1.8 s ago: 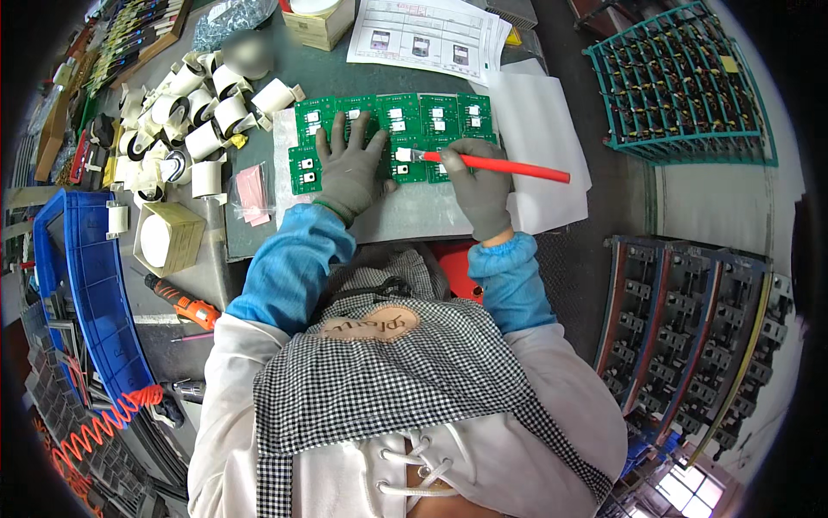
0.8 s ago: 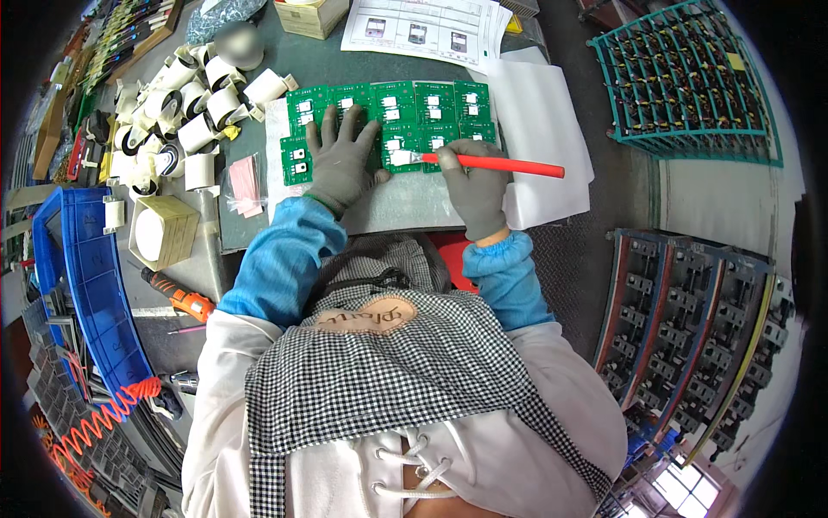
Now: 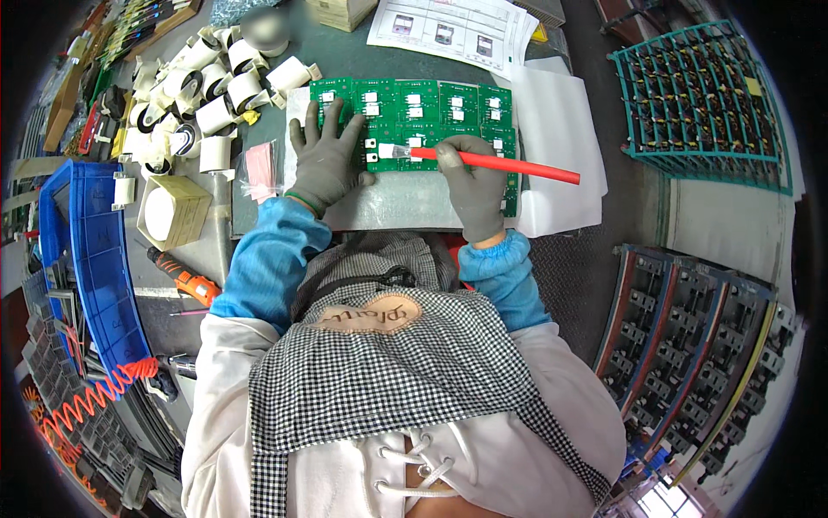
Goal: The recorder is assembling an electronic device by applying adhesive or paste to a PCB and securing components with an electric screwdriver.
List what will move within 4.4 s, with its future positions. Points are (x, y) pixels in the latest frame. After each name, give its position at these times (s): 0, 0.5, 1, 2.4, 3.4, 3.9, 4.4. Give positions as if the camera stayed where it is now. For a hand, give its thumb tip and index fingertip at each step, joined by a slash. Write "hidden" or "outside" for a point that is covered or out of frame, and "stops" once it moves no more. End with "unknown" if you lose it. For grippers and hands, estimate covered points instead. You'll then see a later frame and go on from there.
red-handled paste brush: (479, 161) (462, 158) (471, 151) (242, 211) (449, 135) (464, 138) (405, 136)
left hand: (367, 183)/(359, 115) (370, 183)/(361, 118) (368, 181)/(360, 118) (194, 240)/(139, 236) (366, 179)/(353, 119) (358, 184)/(336, 117) (326, 187)/(305, 125)
right hand: (437, 152)/(441, 152) (416, 151)/(424, 153) (428, 143)/(434, 140) (213, 205)/(196, 196) (411, 133)/(417, 131) (414, 132)/(419, 135) (357, 140)/(364, 143)

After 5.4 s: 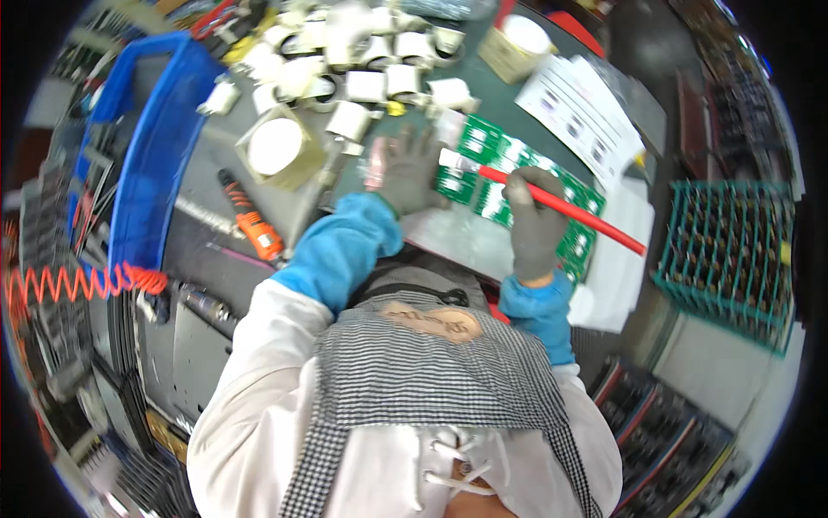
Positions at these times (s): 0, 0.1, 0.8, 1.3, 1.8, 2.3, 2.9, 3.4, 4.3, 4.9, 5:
red-handled paste brush: (543, 197) (497, 174) (300, 203) (547, 202) (526, 190) (548, 207) (658, 241) (309, 27) (301, 114) (306, 143) (300, 164)
left hand: (441, 208)/(443, 146) (445, 209)/(446, 147) (432, 168)/(437, 136) (443, 210)/(444, 145) (440, 211)/(441, 144) (435, 205)/(431, 138) (441, 215)/(430, 146) (324, 275)/(282, 247) (286, 187)/(236, 143) (297, 172)/(238, 136) (261, 199)/(219, 167)
right hand: (503, 181)/(507, 176) (457, 164)/(461, 151) (293, 180)/(281, 170) (506, 184)/(515, 182) (489, 178)/(495, 178) (515, 189)/(520, 189) (656, 222)/(669, 202) (309, 57)/(287, 38) (284, 135)/(278, 122) (290, 143)/(275, 144) (294, 159)/(277, 161)

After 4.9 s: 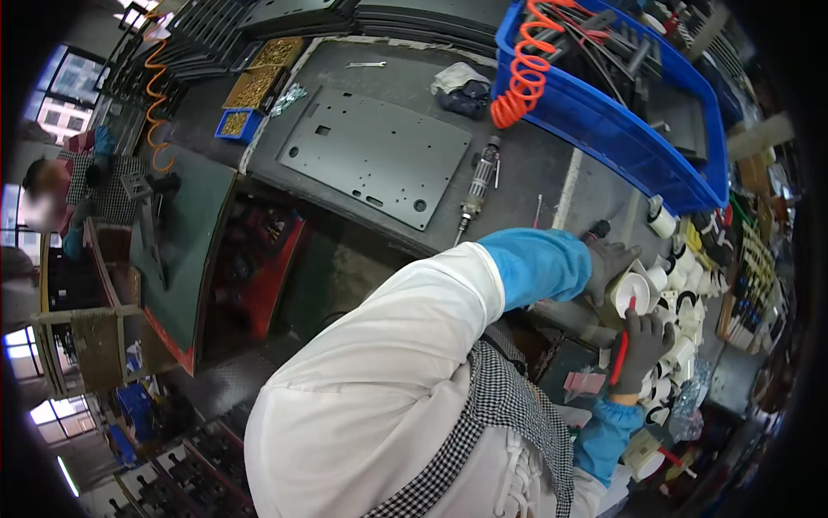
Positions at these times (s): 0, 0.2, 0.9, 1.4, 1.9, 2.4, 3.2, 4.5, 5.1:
red-handled paste brush: (625, 342) (613, 340) (351, 151) (333, 152) (343, 152) (339, 149) (351, 143) (672, 388) (662, 337)
left hand: (596, 311)/(633, 248) (593, 295)/(623, 245) (299, 157)/(301, 154) (307, 162)/(311, 155) (307, 162)/(310, 156) (306, 162)/(310, 154) (306, 162)/(310, 154) (299, 139)/(291, 125) (385, 190)/(391, 172)
right hand: (628, 325)/(630, 312) (618, 334)/(621, 319) (353, 159)/(363, 154) (332, 157)/(339, 158) (347, 158)/(350, 161) (337, 157)/(344, 157) (350, 149)/(353, 153) (657, 384)/(676, 365) (628, 344)/(638, 327)

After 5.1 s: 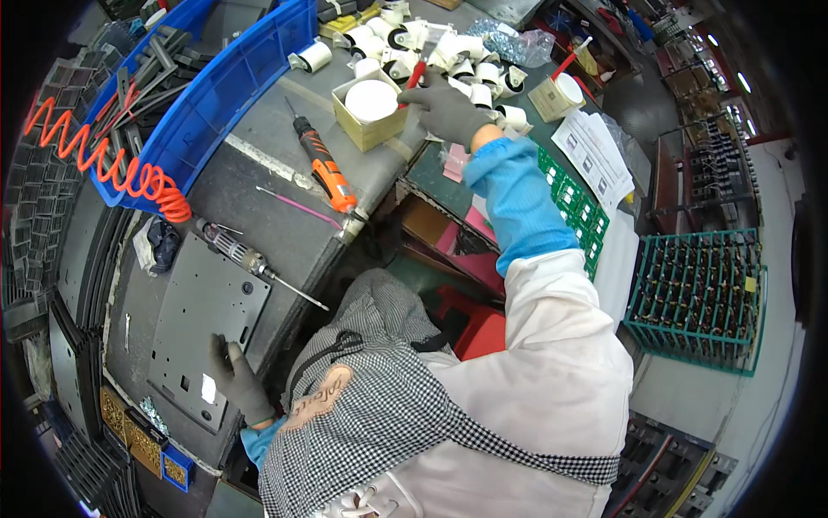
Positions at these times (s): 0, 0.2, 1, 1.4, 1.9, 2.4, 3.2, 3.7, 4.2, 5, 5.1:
pink rectangular pad: hidden hidden hidden hidden hidden (443, 172) (349, 217) (200, 388) (221, 401) (212, 384) (210, 387)
left hand: (230, 348)/(215, 338) (254, 336)/(241, 322) (288, 326)/(277, 310) (285, 324)/(275, 307) (280, 323)/(270, 307) (279, 322)/(269, 307) (272, 326)/(256, 298) (204, 391)/(205, 376) (221, 430)/(210, 424) (246, 401)/(215, 386) (246, 403)/(214, 388)
right hand: (420, 110)/(405, 98) (454, 157)/(460, 149) (454, 163)/(457, 158) (456, 162)/(459, 160) (456, 164)/(462, 159) (446, 174)/(446, 168) (373, 223)/(372, 214) (210, 379)/(211, 369) (225, 388)/(230, 382) (209, 355)/(212, 339) (218, 322)/(223, 305)

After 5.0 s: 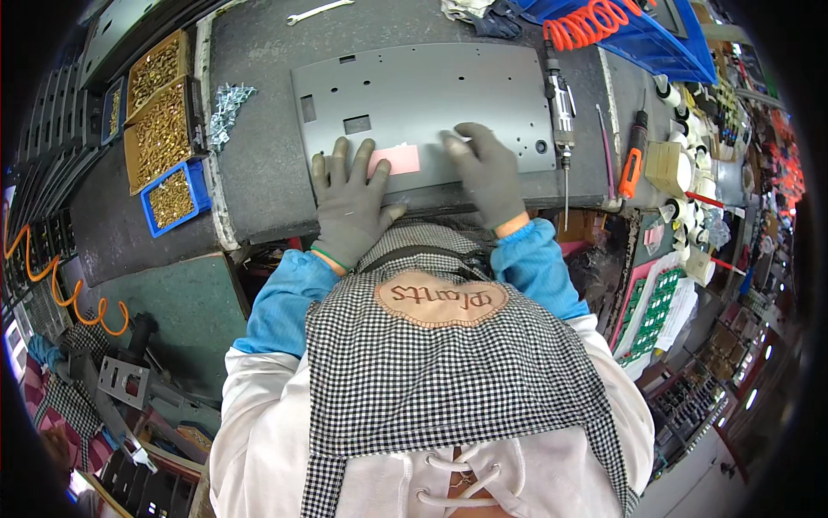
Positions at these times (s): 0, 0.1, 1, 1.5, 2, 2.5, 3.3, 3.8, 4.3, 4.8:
thin pink pen-like tool: (607, 152) (607, 152) (540, 164) (441, 166) (424, 172) (471, 187) (588, 145) stops
small green circuit board: hidden hidden hidden hidden hidden hidden (643, 369) (653, 349) (663, 324) (637, 240)
left hand: (399, 211)/(382, 164) (394, 213)/(379, 164) (390, 213)/(369, 164) (382, 213)/(363, 171) (382, 213)/(363, 172) (372, 208)/(352, 162) (494, 185)/(495, 143) (572, 213)/(587, 186) (605, 235)/(636, 208) (597, 243)/(650, 195)
right hand: (451, 141)/(459, 131) (500, 134)/(508, 127) (540, 140)/(534, 102) (400, 167)/(401, 160) (384, 175)/(388, 169) (451, 156)/(445, 142) (654, 305)/(670, 306) (611, 360)/(631, 346) (667, 350)/(685, 312) (678, 264)/(629, 172)

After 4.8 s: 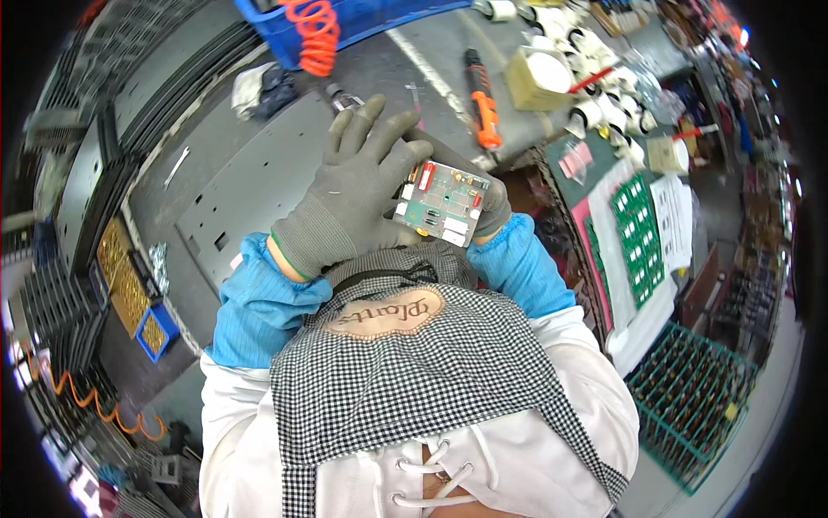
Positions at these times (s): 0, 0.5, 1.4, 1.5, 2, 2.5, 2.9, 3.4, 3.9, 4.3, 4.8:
small green circuit board: (442, 202) (270, 234) (253, 260) (254, 260) (253, 260) (245, 262) stops
orange and black electric screwdriver: (483, 101) (483, 101) (483, 101) (483, 101) (483, 101) (483, 101) (498, 103) (517, 95) (137, 219) (153, 248) (200, 225)
left hand: (408, 234)/(424, 145) (282, 263)/(243, 218) (267, 282)/(233, 248) (267, 282)/(233, 247) (268, 283)/(234, 247) (253, 286)/(212, 249) (214, 291)/(195, 285) (166, 326)/(158, 328) (150, 330)/(151, 329) (222, 292)/(217, 286) (241, 282)/(241, 270)
right hand: (513, 191)/(408, 138) (307, 250)/(266, 189) (280, 268)/(244, 237) (282, 267)/(245, 236) (284, 267)/(249, 237) (368, 149)/(353, 122) (497, 95)/(483, 83) (477, 89)/(481, 43) (138, 252)/(124, 142) (133, 264)/(137, 151) (175, 246)/(193, 139)

